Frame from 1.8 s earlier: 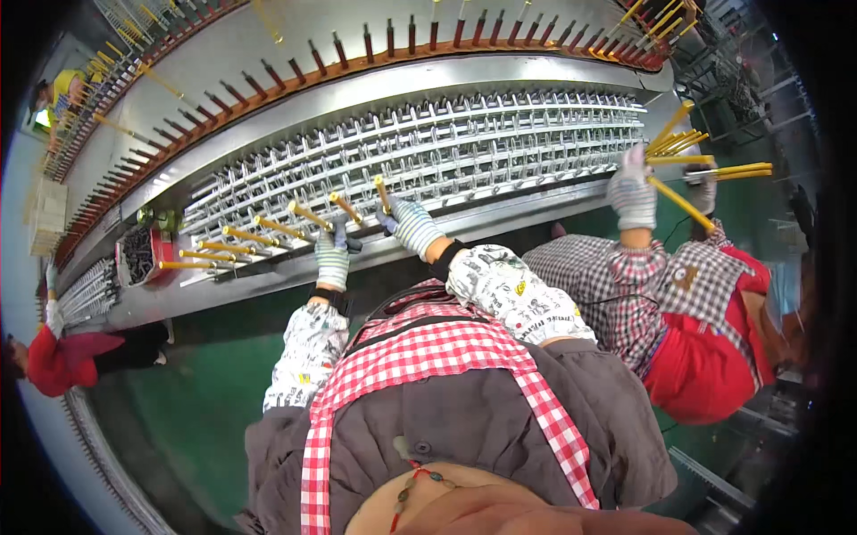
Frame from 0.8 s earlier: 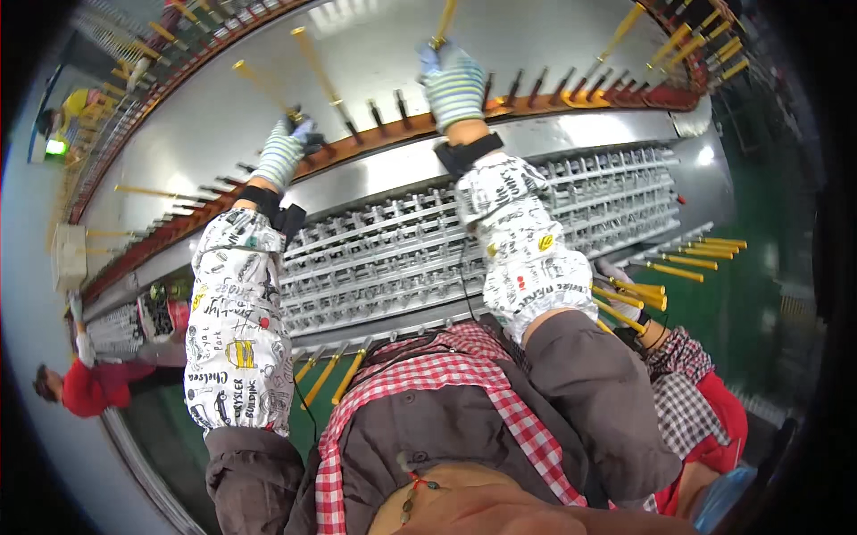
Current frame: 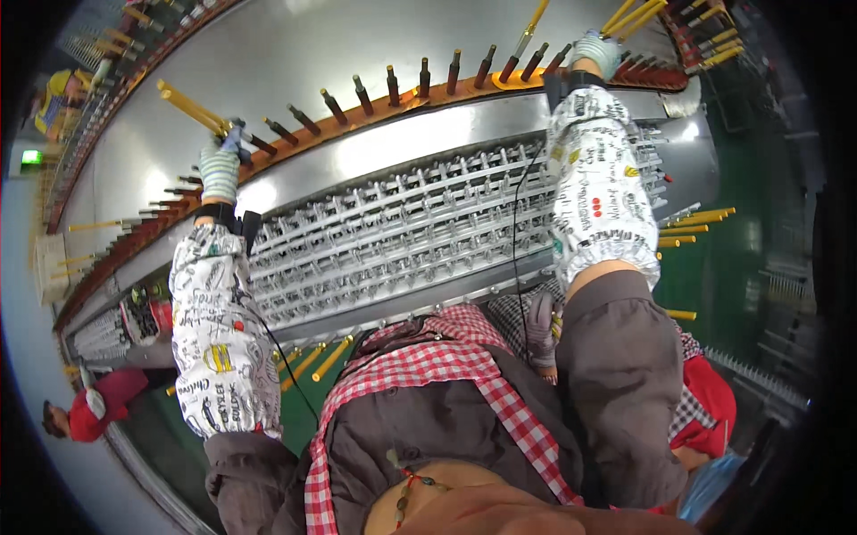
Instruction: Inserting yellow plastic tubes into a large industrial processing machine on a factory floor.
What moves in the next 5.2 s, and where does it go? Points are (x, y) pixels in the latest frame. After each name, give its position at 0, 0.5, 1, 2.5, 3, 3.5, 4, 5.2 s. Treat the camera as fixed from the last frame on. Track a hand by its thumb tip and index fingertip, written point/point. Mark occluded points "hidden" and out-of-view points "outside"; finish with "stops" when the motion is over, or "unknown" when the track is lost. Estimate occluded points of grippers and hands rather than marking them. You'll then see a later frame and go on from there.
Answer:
long metal peg rack: (449, 300) (449, 300) (449, 300) (449, 300) (448, 285) (399, 297) (399, 297) hidden
bunch of yellow tubes: (193, 110) (36, 319) (274, 370) (439, 251) (443, 239) hidden hidden hidden
bunch of yellow tubes: (632, 17) outside hidden (505, 218) (505, 225) hidden hidden hidden
left hand: (235, 121)/(237, 120) (90, 316)/(92, 282) (374, 387)/(377, 360) (460, 254)/(462, 244) (466, 271)/(463, 249) (353, 390)/(353, 390) (368, 398)/(368, 394) (265, 319)/(267, 315)
right hand: (593, 29)/(599, 40) outside/(572, 7) outside (472, 237)/(485, 236) (513, 261)/(505, 244) (504, 297)/(499, 288) (418, 248)/(422, 234) (415, 265)/(419, 266)

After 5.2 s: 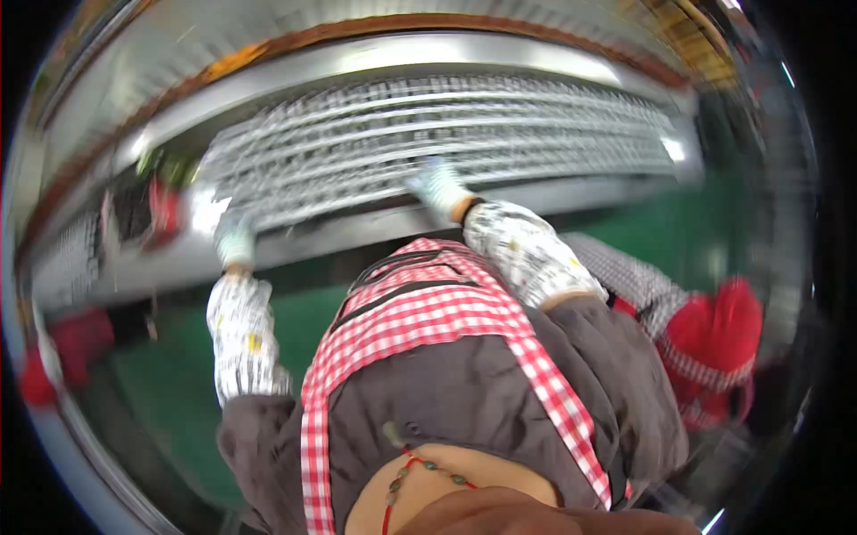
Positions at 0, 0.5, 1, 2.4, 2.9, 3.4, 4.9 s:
long metal peg rack: (435, 185) (415, 196) (416, 211) (440, 233) (461, 237) (383, 244) (383, 244)
bunch of yellow tubes: hidden hidden hidden hidden outside outside (577, 252)
left hand: (246, 227)/(248, 222) (206, 288)/(205, 284) (195, 291)/(196, 282) (197, 195)/(197, 176) outside (242, 12)/(248, 5) unknown
right hand: (418, 188)/(421, 189) (420, 204)/(420, 197) (417, 223)/(420, 222) (446, 238)/(444, 233) (424, 259)/(413, 237) outside (418, 274)/(404, 247)

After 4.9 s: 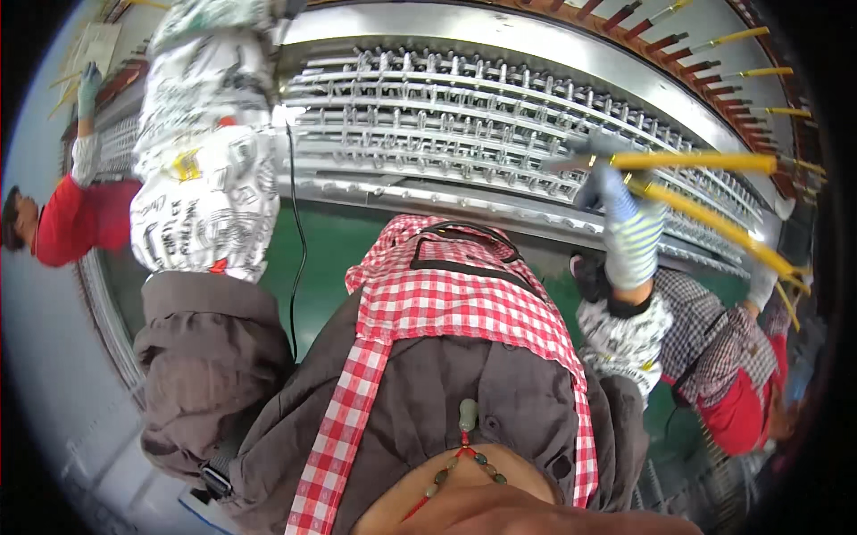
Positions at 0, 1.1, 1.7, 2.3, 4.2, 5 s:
bunch of yellow tubes: hidden (310, 197) (380, 158) (407, 134) (389, 125) (389, 125)
bunch of yellow tubes: (696, 187) (490, 148) (487, 154) (560, 195) (491, 168) (491, 168)
right hand: (608, 154)/(595, 137) (453, 158)/(455, 151) (445, 152)/(446, 145) (503, 154)/(500, 148) (561, 142)/(554, 131) outside

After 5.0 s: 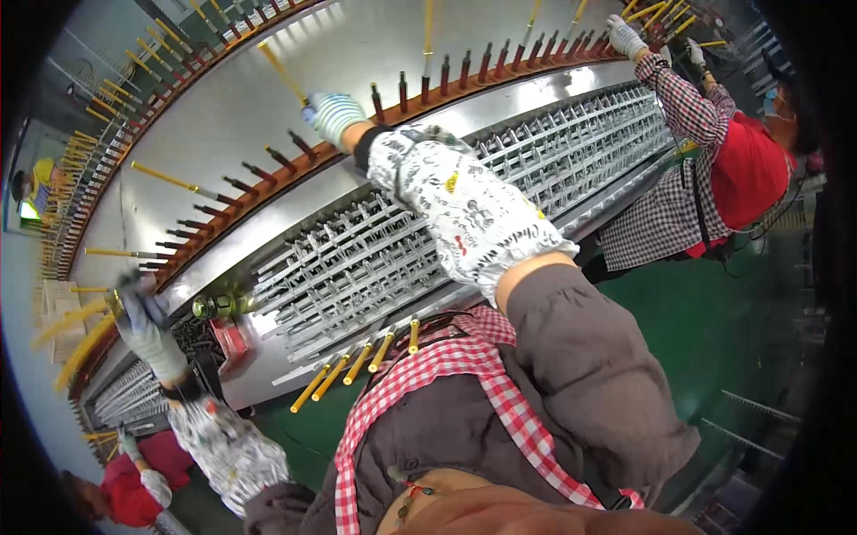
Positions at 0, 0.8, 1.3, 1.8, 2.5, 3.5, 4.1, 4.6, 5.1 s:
long metal peg rack: (489, 288) (489, 288) (489, 288) (489, 288) (489, 288) (500, 264) (524, 236) (511, 257) (489, 248)
bunch of yellow tubes: (78, 334) (378, 418) (388, 302) (388, 296) (420, 270) (399, 285) stops
bunch of yellow tubes: (283, 72) (435, 76) (577, 114) (487, 231) (528, 213) (473, 227) stops
bunch of yellow tubes: hidden hidden hidden hidden hidden (451, 16) hidden hidden (535, 140)
left hand: (124, 285)/(124, 266) (402, 386)/(396, 376) (422, 297)/(416, 289) (421, 289)/(414, 288) (439, 277)/(434, 270) (437, 288)/(431, 291) (442, 298)/(427, 297) (442, 296)/(433, 291) (437, 284)/(429, 286)
right hand: (308, 110)/(315, 101) (463, 17)/(469, 20) (505, 169)/(494, 170) (459, 265)/(456, 257) (479, 238)/(477, 237) (495, 123)/(484, 118) (434, 3)/outside (489, 9)/(495, 13) (498, 184)/(491, 185)

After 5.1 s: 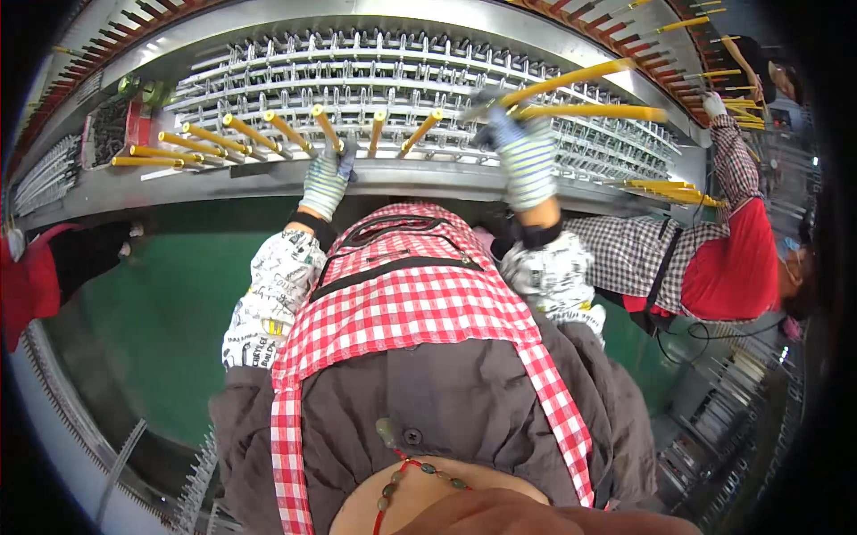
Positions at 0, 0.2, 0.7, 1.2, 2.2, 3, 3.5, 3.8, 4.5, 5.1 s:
long metal peg rack: (428, 158) (427, 159) (415, 159) (456, 159) (490, 157) (457, 149) (446, 146) (451, 149) (460, 156) (400, 167)
bunch of yellow tubes: (578, 96) (503, 133) (538, 174) (492, 128) (492, 128) (492, 128) (492, 128) (492, 128) (492, 128) hidden
bunch of yellow tubes: hidden hidden hidden hidden (719, 68) (691, 96) (626, 155) (538, 150) (539, 145) (442, 135)
left hand: (354, 152)/(346, 149) (357, 149)/(349, 153) (353, 146)/(346, 145) (346, 142)/(340, 146) (346, 153)/(341, 150) (347, 146)/(346, 146) (348, 138)/(345, 138) (343, 139)/(344, 141) (333, 141)/(331, 144) (319, 191)/(318, 168)
right hand: (492, 103)/(483, 98) (447, 144)/(442, 139) (480, 146)/(476, 142) (477, 155)/(477, 138) (678, 26)/(674, 26) (549, 271)/(560, 257) (543, 131)/(539, 125) (483, 143)/(487, 137) (488, 136)/(498, 144) (443, 236)/(445, 227)

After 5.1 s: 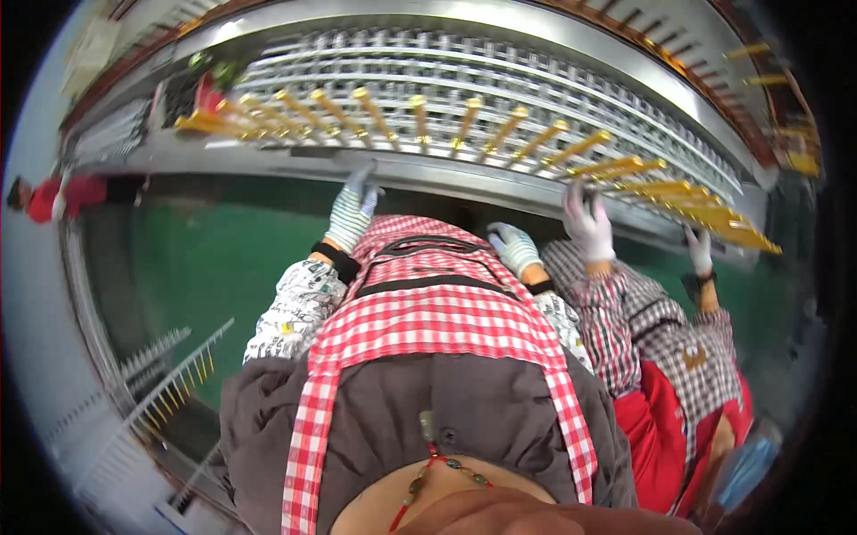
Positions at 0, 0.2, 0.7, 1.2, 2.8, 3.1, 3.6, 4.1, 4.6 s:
long metal peg rack: hidden hidden (447, 140) (379, 71) (504, 122) (451, 150) (503, 118) stops
left hand: (374, 190)/(372, 167) (324, 221)/(322, 207) (281, 154)/(285, 132) (194, 191)/(195, 186) (260, 155)/(263, 144) (244, 158)/(257, 147) (273, 47)/(277, 29) outside outside
right hand: (491, 237)/(492, 229) (501, 236)/(502, 227) (465, 236)/(463, 224) (458, 234)/(458, 228) (549, 137)/(545, 134) (552, 169)/(544, 169) (530, 207)/(513, 207) (545, 155)/(522, 147) outside

